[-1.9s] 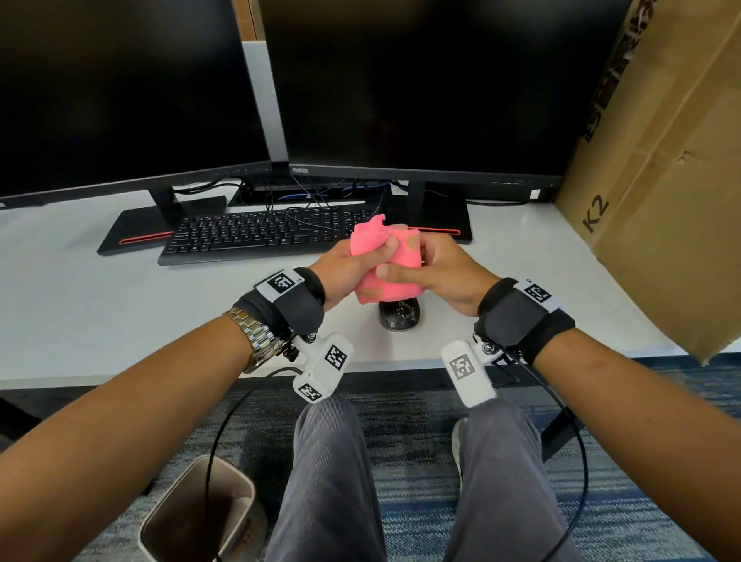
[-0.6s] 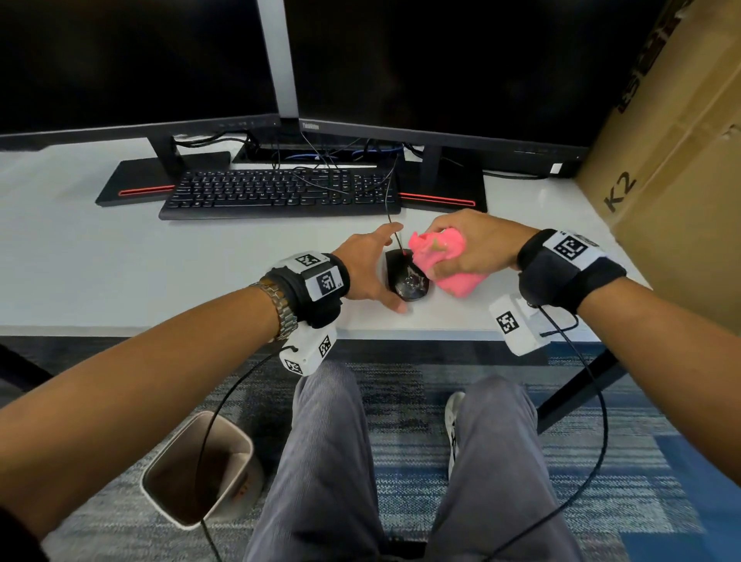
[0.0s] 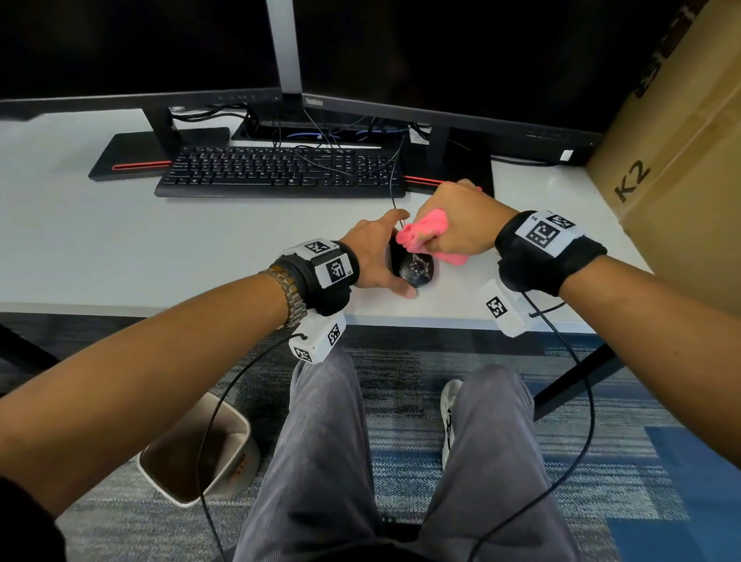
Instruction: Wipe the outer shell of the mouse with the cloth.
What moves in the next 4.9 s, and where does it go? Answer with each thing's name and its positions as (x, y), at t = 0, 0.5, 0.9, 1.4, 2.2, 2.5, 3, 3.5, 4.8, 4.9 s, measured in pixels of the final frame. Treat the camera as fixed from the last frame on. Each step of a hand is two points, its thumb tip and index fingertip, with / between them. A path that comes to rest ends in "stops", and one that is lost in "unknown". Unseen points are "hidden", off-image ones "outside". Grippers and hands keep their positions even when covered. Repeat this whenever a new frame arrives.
pink cloth: (430, 234) (429, 240) (435, 240) (436, 241) (448, 253) (444, 250) (444, 253) (454, 247) (454, 259) (455, 260)
left hand: (414, 295)/(403, 220) (415, 299)/(405, 222) (415, 300)/(405, 229) (414, 299)/(404, 225) (417, 298)/(402, 225) (420, 301)/(398, 231) (409, 292)/(395, 236) (405, 288)/(401, 222) (416, 281)/(430, 224) (417, 283)/(428, 226)
right hand: (418, 246)/(440, 248) (416, 253)/(435, 256) (427, 249)/(444, 249) (426, 248)/(444, 252) (433, 264)/(442, 262) (434, 262)/(435, 261) (429, 262)/(435, 264) (439, 253)/(444, 253) (439, 258)/(448, 264) (441, 260)/(449, 262)

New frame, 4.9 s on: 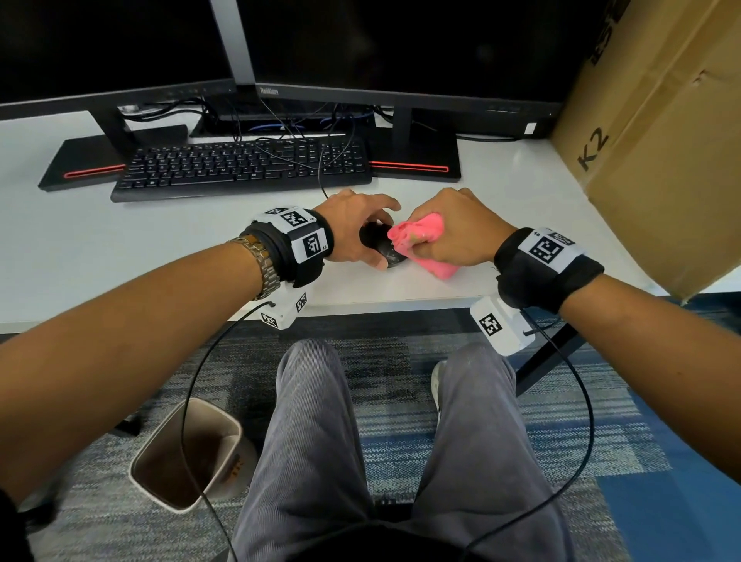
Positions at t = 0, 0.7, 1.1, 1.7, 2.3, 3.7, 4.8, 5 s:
pink cloth: (421, 241) (417, 238) (412, 226) (416, 232) (417, 238) (408, 244) (430, 214) (427, 215)
left hand: (387, 267)/(395, 210) (386, 264)/(391, 199) (386, 265)/(389, 200) (387, 265)/(390, 201) (375, 258)/(386, 201) (373, 260)/(386, 203) (385, 274)/(390, 210) (397, 275)/(387, 209)
right hand: (405, 242)/(416, 244) (401, 240)/(420, 248) (399, 230)/(411, 233) (396, 237)/(405, 242) (397, 244)/(399, 246) (405, 255)/(391, 259) (418, 219)/(423, 216) (413, 220)/(420, 214)

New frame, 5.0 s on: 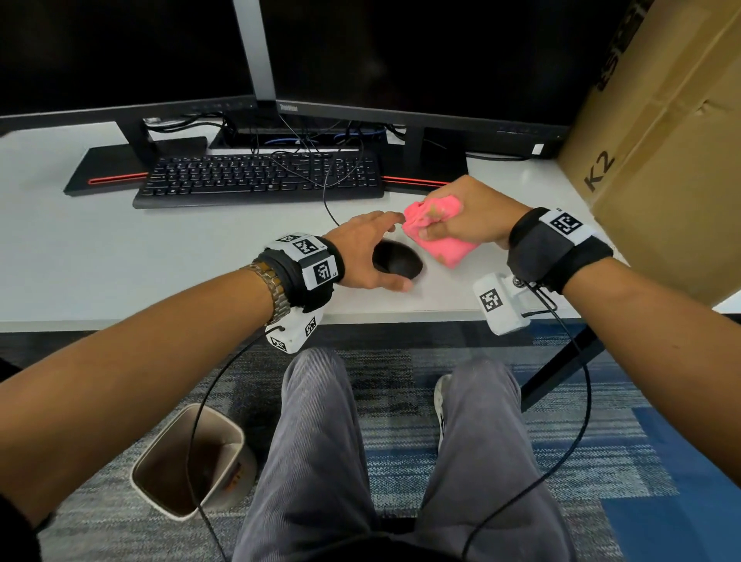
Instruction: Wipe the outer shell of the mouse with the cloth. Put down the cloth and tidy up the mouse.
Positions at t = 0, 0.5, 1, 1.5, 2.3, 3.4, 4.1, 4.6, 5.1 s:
pink cloth: (439, 229) (443, 228) (442, 247) (426, 224) (325, 207) (187, 261) (196, 269) (184, 259) (184, 259)
black wired mouse: (396, 258) (396, 255) (385, 264) stops
left hand: (408, 287)/(399, 223) (404, 271)/(392, 216) (390, 264)/(385, 220) (359, 233)/(373, 220) (305, 217)/(303, 198) (156, 252)/(154, 256) (205, 257)/(202, 261) (173, 234)/(174, 243) (330, 249)/(343, 240)
right hand: (426, 234)/(432, 229) (430, 231)/(440, 225) (424, 252)/(424, 245) (406, 228)/(409, 211) (348, 211)/(351, 205) (208, 240)/(229, 221) (218, 273)/(223, 268) (238, 241)/(232, 243) (399, 241)/(391, 231)

